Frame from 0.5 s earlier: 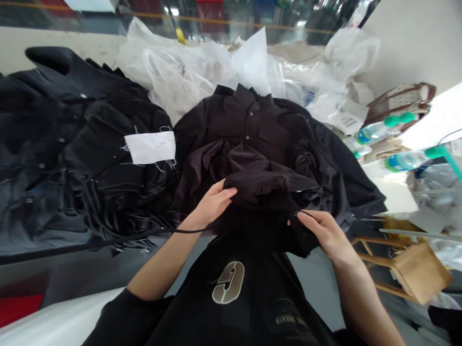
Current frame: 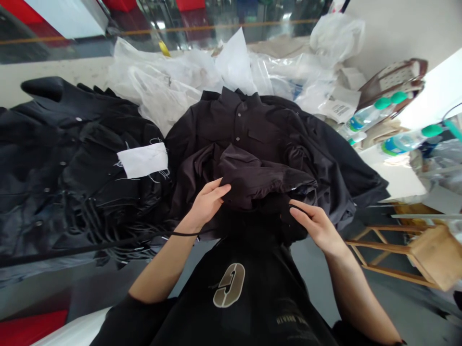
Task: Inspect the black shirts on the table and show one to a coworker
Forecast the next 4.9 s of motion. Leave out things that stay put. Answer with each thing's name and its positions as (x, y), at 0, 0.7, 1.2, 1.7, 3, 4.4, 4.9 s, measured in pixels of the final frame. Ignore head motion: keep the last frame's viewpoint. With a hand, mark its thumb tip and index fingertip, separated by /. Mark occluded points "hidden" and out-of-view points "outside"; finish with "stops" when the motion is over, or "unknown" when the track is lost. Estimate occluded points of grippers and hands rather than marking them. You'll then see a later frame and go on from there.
left hand: (232, 185)/(238, 178) (231, 196)/(233, 189) (233, 208)/(233, 207) (235, 218)/(233, 221) (242, 223)/(243, 225) (239, 222)/(246, 220) (235, 217)/(242, 217)
right hand: (288, 210)/(289, 220) (263, 204)/(265, 217) (260, 207)/(264, 219) (244, 227)/(257, 237) (247, 226)/(252, 236) (245, 218)/(243, 226) (245, 216)/(240, 205)

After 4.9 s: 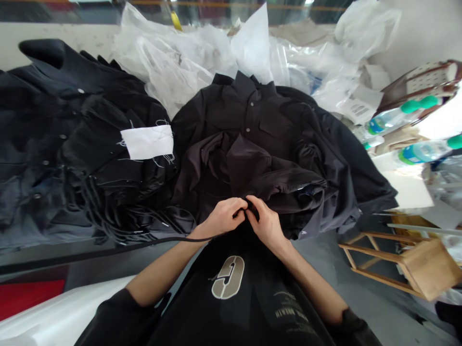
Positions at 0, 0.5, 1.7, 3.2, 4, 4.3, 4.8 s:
black button-up shirt: (278, 192) (277, 192) (269, 194) (262, 207) (282, 192) (278, 187) (278, 188)
left hand: (240, 211)/(246, 211) (239, 213)/(249, 209) (225, 187)/(228, 187) (213, 190)/(212, 188) (213, 167)/(212, 165) (221, 167)/(223, 164) (224, 169)/(227, 160)
right hand: (250, 211)/(245, 199) (249, 212)/(246, 217) (268, 213)/(263, 211) (309, 192)/(306, 186) (346, 170)/(338, 173) (344, 161)/(339, 160) (344, 156)/(342, 153)

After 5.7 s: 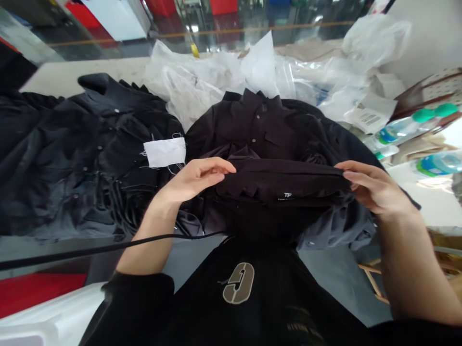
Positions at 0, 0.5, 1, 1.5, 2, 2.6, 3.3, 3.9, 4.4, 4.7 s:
black button-up shirt: (278, 202) (282, 203) (270, 210) (277, 187) (287, 181) (287, 194) (299, 202) (281, 190) (268, 179) (262, 181)
left hand: (227, 175)/(233, 172) (235, 185)/(243, 177) (228, 190)/(224, 194) (242, 117)/(238, 122) (249, 86)/(247, 93) (232, 149)/(236, 147) (251, 158)/(248, 162) (251, 134)/(244, 140) (246, 124)/(240, 130) (242, 125)/(235, 129)
right hand: (340, 174)/(334, 168) (339, 176)/(335, 169) (322, 187)/(317, 190) (382, 120)/(378, 120) (448, 81)/(438, 89) (412, 119)/(403, 117) unknown

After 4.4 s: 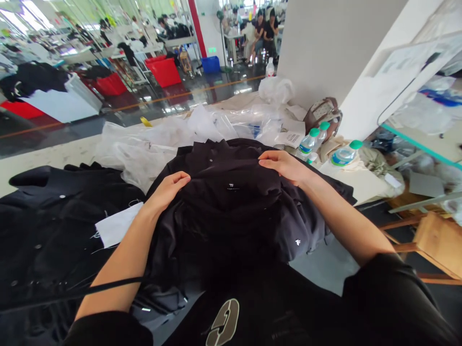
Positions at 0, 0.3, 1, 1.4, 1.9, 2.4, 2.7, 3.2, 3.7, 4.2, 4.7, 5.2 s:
black button-up shirt: (231, 213) (227, 218) (224, 221) (229, 217) (230, 215) (232, 214) (233, 213) (230, 223) stops
black button-up shirt: (215, 156) (215, 156) (215, 156) (215, 156) (215, 156) (215, 156) (215, 156) (216, 172) (216, 173) (196, 184) (206, 191) (207, 194)
left hand: (192, 178)/(190, 183) (190, 179)/(187, 182) (186, 186)/(182, 189) (187, 189)/(187, 193) (191, 183)/(190, 187) (198, 183)/(193, 192) (200, 188)/(195, 197) (201, 153)/(206, 143) (202, 176)/(205, 178) (170, 162)/(174, 167) (184, 166)/(188, 170) (199, 187)/(190, 194)
right hand: (259, 163)/(258, 165) (255, 178)/(247, 172) (257, 175)/(250, 169) (263, 166)/(260, 162) (258, 165)/(256, 162) (256, 161)/(258, 158) (255, 164)/(257, 162) (238, 180)/(235, 183) (220, 155)/(228, 157) (199, 168)/(192, 164) (197, 182)/(201, 181) (203, 192)/(205, 191)

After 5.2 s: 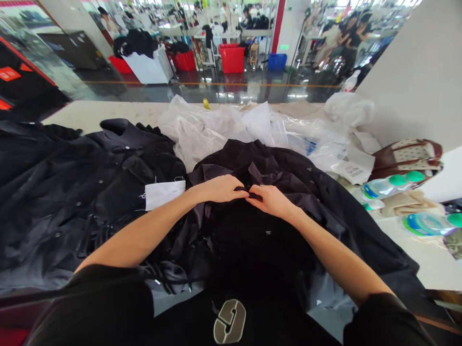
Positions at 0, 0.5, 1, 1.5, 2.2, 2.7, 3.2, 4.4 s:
black button-up shirt: (247, 200) (249, 198) (255, 200) (249, 202) (245, 229) (246, 212) (248, 204) (250, 203)
left hand: (248, 195)/(236, 197) (216, 176)/(214, 183) (228, 227)/(228, 227) (220, 200)/(217, 190) (181, 206)/(190, 205) (188, 198)/(189, 190) (198, 206)/(196, 181) (198, 202)/(198, 181)
right hand: (248, 199)/(250, 199) (274, 198)/(279, 203) (285, 192)/(287, 200) (277, 189)/(280, 199) (296, 199)/(291, 209) (300, 195)/(294, 196) (298, 190)/(294, 188) (298, 189)/(294, 187)

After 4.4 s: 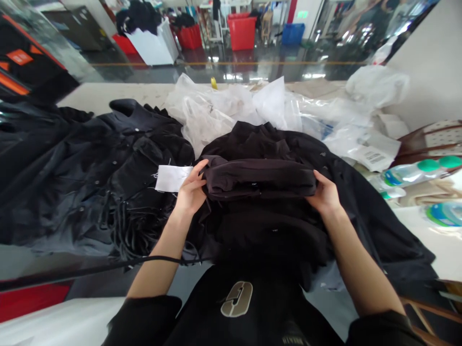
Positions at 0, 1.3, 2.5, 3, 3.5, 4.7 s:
black button-up shirt: (271, 240) (283, 233) outside hidden hidden hidden
black button-up shirt: (260, 185) (287, 177) (287, 177) hidden hidden hidden
left hand: (208, 181)/(207, 161) (237, 188)/(233, 191) (403, 263)/(385, 258) unknown
right hand: (312, 172)/(307, 171) (354, 204)/(349, 204) unknown

